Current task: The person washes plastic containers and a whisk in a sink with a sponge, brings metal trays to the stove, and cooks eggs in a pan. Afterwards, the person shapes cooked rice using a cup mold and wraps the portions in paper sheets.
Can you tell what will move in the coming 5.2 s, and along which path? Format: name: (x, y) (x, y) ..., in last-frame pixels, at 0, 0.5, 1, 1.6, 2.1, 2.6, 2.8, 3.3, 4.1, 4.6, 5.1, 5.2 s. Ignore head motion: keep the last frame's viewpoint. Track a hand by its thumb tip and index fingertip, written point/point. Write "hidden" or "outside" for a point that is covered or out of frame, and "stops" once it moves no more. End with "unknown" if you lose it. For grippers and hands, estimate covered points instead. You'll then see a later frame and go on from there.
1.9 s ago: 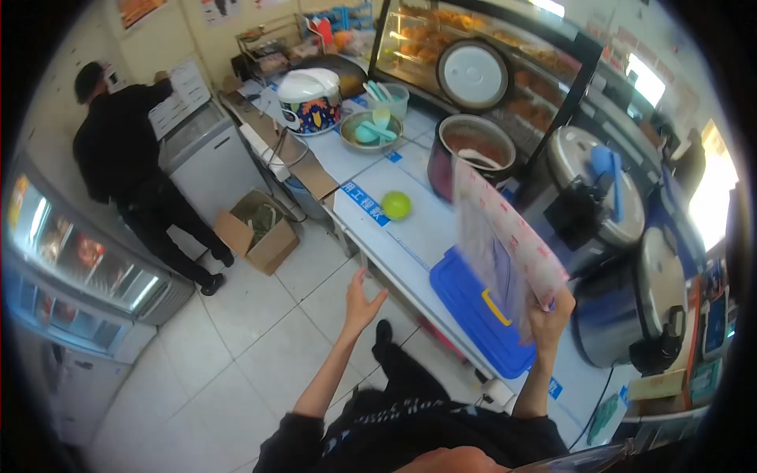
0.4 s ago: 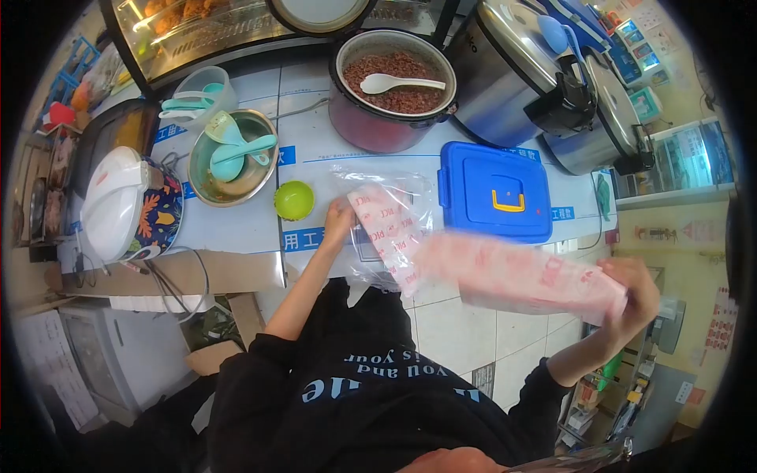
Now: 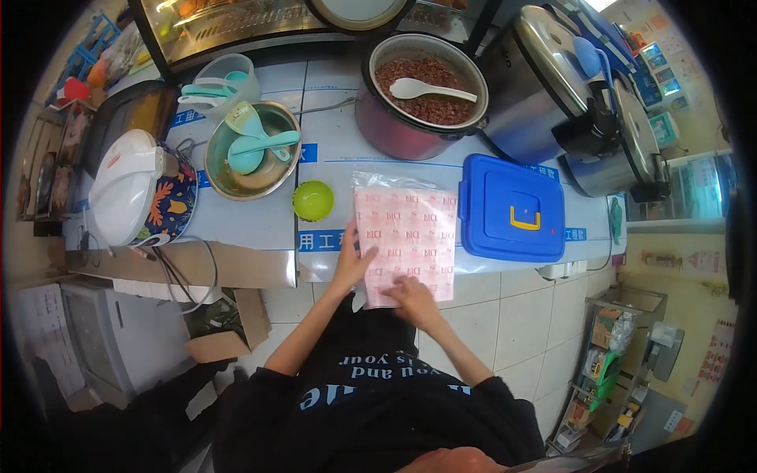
stack of pink printed wrapping papers: (407, 246) (407, 236) (401, 226) stops
clear plastic bag: (400, 180) (380, 178) (364, 167) stops
white rice paddle: (426, 90) (426, 90) (423, 88) (428, 73) (424, 80) (415, 106) (392, 68) (416, 70) (413, 82) (424, 79) (403, 106) (408, 112)
left hand: (369, 243)/(353, 224) (365, 244)/(359, 213) (412, 178)/(404, 162) (458, 138)/(433, 138) (442, 144)/(414, 140) (427, 146)/(400, 139) (428, 147)/(400, 138) (428, 145)/(399, 136) (426, 147)/(385, 131) (427, 147)/(383, 129) (344, 214)/(294, 191) (343, 209)/(294, 188)
right hand: (399, 306)/(390, 295) (437, 235)/(451, 222) (441, 78)/(448, 70) (446, 76)/(448, 77) (443, 78)/(447, 80) (438, 96)/(437, 97) (417, 67)/(413, 66) (428, 70)/(432, 72) (427, 77)/(434, 78) (435, 76)/(442, 75) (427, 102)/(413, 97) (435, 106)/(416, 102)

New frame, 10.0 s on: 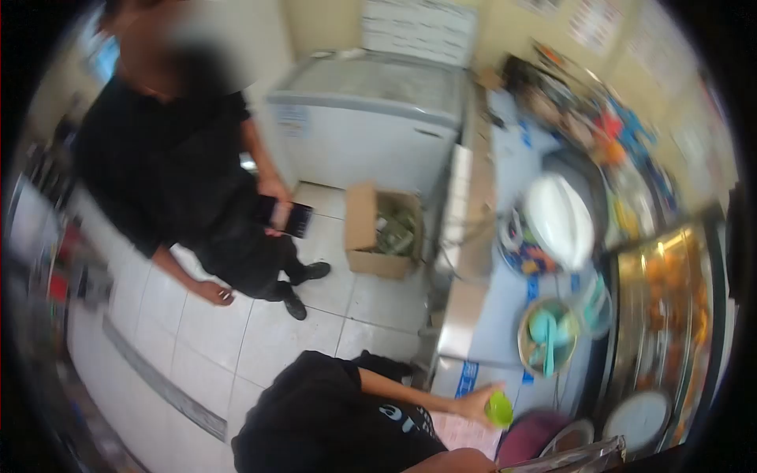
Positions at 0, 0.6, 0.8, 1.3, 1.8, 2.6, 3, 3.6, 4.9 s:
green cup mold: hidden (509, 440) (521, 446) (522, 445) (577, 457) (567, 454) (517, 450) (563, 440) (577, 462)
white rice paddle: hidden (547, 450) (535, 452) (530, 458) (563, 472) (564, 472) (528, 447) (541, 469) (558, 462)
molded red rice portion: hidden hidden hidden hidden (579, 470) (576, 461) (528, 454) (574, 448) (586, 468)

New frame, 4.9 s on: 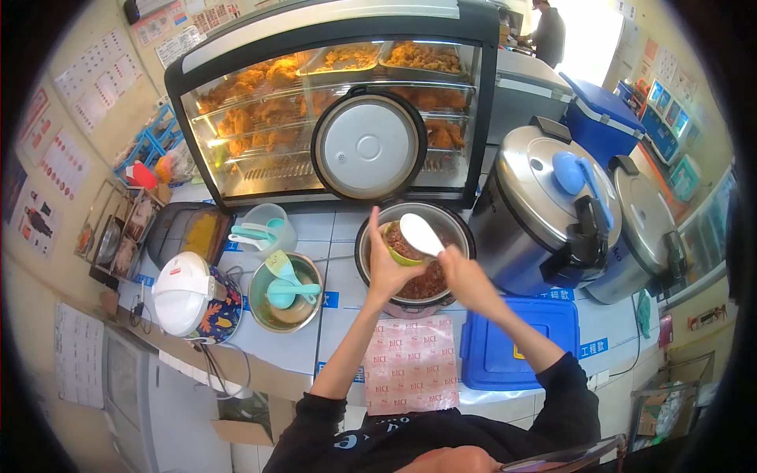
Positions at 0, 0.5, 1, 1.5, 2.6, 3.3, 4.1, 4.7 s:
green cup mold: (403, 244) (400, 248) (396, 305) (406, 363) (360, 354) (327, 334) stops
white rice paddle: (427, 239) (425, 239) (422, 255) stops
molded red rice portion: (401, 241) (398, 247) (390, 302) hidden (409, 369) stops
left hand: (425, 265)/(375, 211) (418, 268)/(368, 213) (412, 329)/(344, 276) (380, 385)/(376, 348) (393, 410)/(393, 394) (389, 412)/(388, 405) (379, 390)/(379, 383) (398, 377)/(391, 371)
right hand: (446, 250)/(448, 254) (445, 245)/(443, 256) (435, 293)/(418, 278) (393, 373)/(397, 357) (352, 371)/(360, 348) (443, 413)/(442, 407) (445, 399)/(447, 392) (439, 346)/(445, 342)

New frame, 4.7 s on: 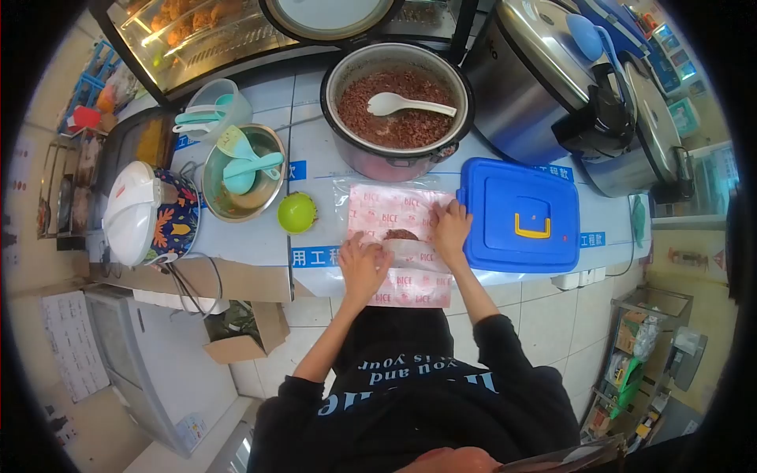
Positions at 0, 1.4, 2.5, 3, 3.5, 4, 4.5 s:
pink printed paper sheet: (401, 231) (401, 242) (486, 230) (488, 176) stops
white rice paddle: (406, 104) (406, 104) (406, 104) (406, 104) (394, 85) (433, 81) (405, 121)
left hand: (388, 256)/(378, 249) (383, 235)/(386, 213) (485, 226)/(482, 217) (405, 210)/(393, 199) (399, 165)/(377, 160) (395, 164)/(353, 149) (396, 166)/(352, 150)
right hand: (433, 216)/(439, 210) (423, 233)/(420, 219) (505, 221)/(495, 210) (492, 165)/(505, 162) (409, 82)/(414, 83) (434, 85)/(442, 87) (414, 119)/(420, 119)

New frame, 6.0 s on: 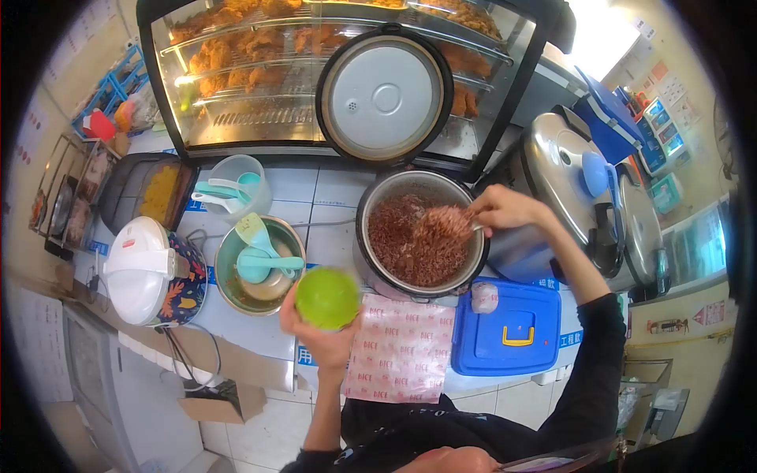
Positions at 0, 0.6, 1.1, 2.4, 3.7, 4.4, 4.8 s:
green cup mold: (328, 298) (432, 213) (427, 218) (387, 251) (433, 231) (443, 230) (435, 227)
white rice paddle: (466, 220) (462, 189) (480, 207) (463, 202) (446, 228) (456, 239) (476, 200)
molded red rice portion: (445, 225) (441, 208) (435, 217) (395, 251) hidden (450, 216) (447, 228)
left hand: (358, 307)/(293, 291) (453, 237)/(395, 172) (450, 245)/(399, 172) (419, 286)/(360, 222) (457, 250)/(400, 187) (455, 252)/(426, 185) (449, 257)/(416, 177)
right hand: (481, 221)/(470, 227) (489, 226)/(480, 203) (504, 231)/(500, 224) (479, 215)/(485, 218) (472, 273)/(470, 236) (480, 258)/(470, 270) (487, 231)/(478, 244)

